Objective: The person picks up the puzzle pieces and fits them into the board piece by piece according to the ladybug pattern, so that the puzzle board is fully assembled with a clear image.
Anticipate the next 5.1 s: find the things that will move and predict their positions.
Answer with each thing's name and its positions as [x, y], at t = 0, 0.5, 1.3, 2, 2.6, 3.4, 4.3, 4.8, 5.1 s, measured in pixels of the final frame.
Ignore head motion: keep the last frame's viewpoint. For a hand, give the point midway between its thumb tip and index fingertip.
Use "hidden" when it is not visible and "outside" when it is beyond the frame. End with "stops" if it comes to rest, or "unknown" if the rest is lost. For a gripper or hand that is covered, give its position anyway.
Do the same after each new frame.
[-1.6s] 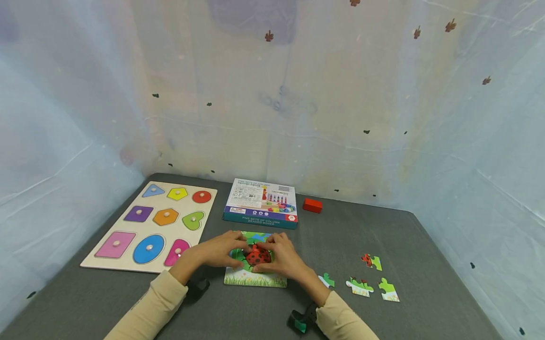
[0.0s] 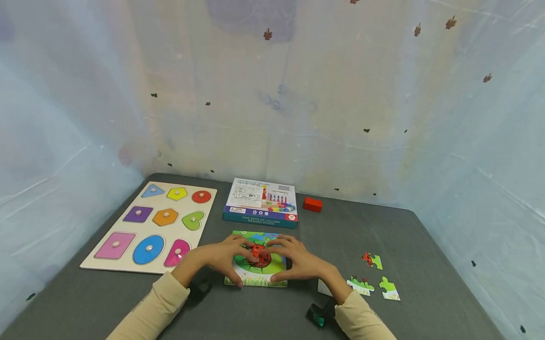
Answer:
red and green puzzle piece: [373, 261] [373, 261] [373, 261] [373, 261] [372, 262] [357, 252] [283, 253] [274, 255] [273, 255]
right hand: [265, 266] [317, 253] [367, 255] [369, 262] [369, 265] [352, 253] [279, 255] [269, 259] [267, 258]

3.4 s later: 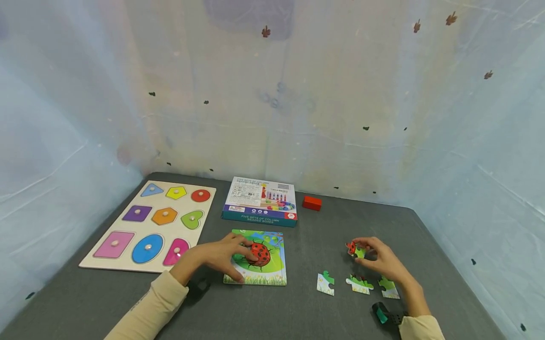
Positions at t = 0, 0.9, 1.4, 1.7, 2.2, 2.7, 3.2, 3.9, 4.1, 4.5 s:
red and green puzzle piece: [356, 250] [282, 252] [273, 254] stops
right hand: [352, 252] [278, 254] [268, 257] [266, 257] [269, 259] [276, 264] [274, 267] [274, 266] [274, 266] [287, 268]

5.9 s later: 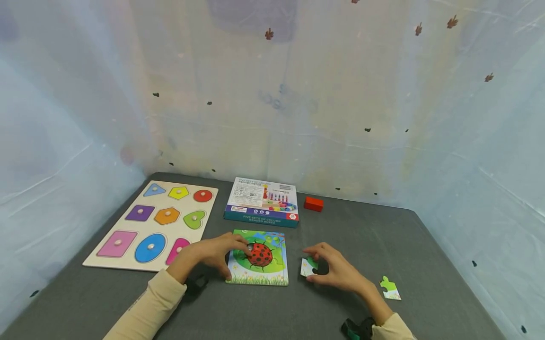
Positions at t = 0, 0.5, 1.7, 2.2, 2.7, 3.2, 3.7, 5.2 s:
dark green and white corner puzzle piece: [309, 266] [269, 263] [242, 266] stops
right hand: [302, 267] [262, 268] [235, 271] [238, 271] [239, 270] [239, 270] [239, 271] [240, 265]

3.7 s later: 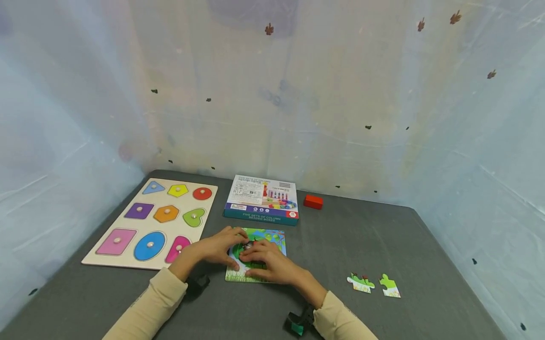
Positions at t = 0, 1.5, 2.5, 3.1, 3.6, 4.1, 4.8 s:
right hand: [238, 270] [240, 264] [240, 265] [283, 250] [345, 260] [351, 277] [348, 279]

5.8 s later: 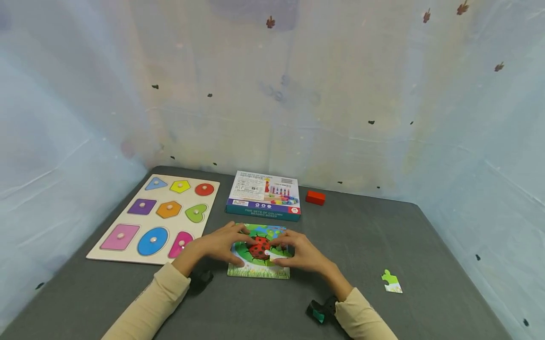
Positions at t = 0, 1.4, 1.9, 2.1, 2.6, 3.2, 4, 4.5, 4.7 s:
green and white edge puzzle piece with ladybug legs: [278, 254] [258, 263] stops
left hand: [246, 256] [250, 254] [251, 253] [251, 254] [251, 254] [254, 254] [259, 258] stops
right hand: [268, 256] [255, 259] [264, 250] unknown

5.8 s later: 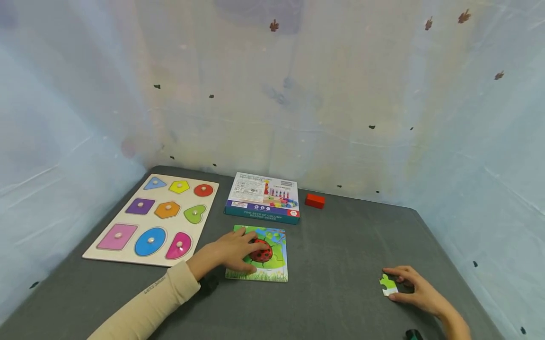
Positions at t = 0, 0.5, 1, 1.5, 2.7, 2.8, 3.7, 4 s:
lime green and white corner puzzle piece: [389, 285] [377, 276] [320, 261] [284, 264] [274, 266] stops
right hand: [386, 283] [373, 275] [315, 262] [278, 265] [269, 267] [269, 268] [262, 257] [262, 256]

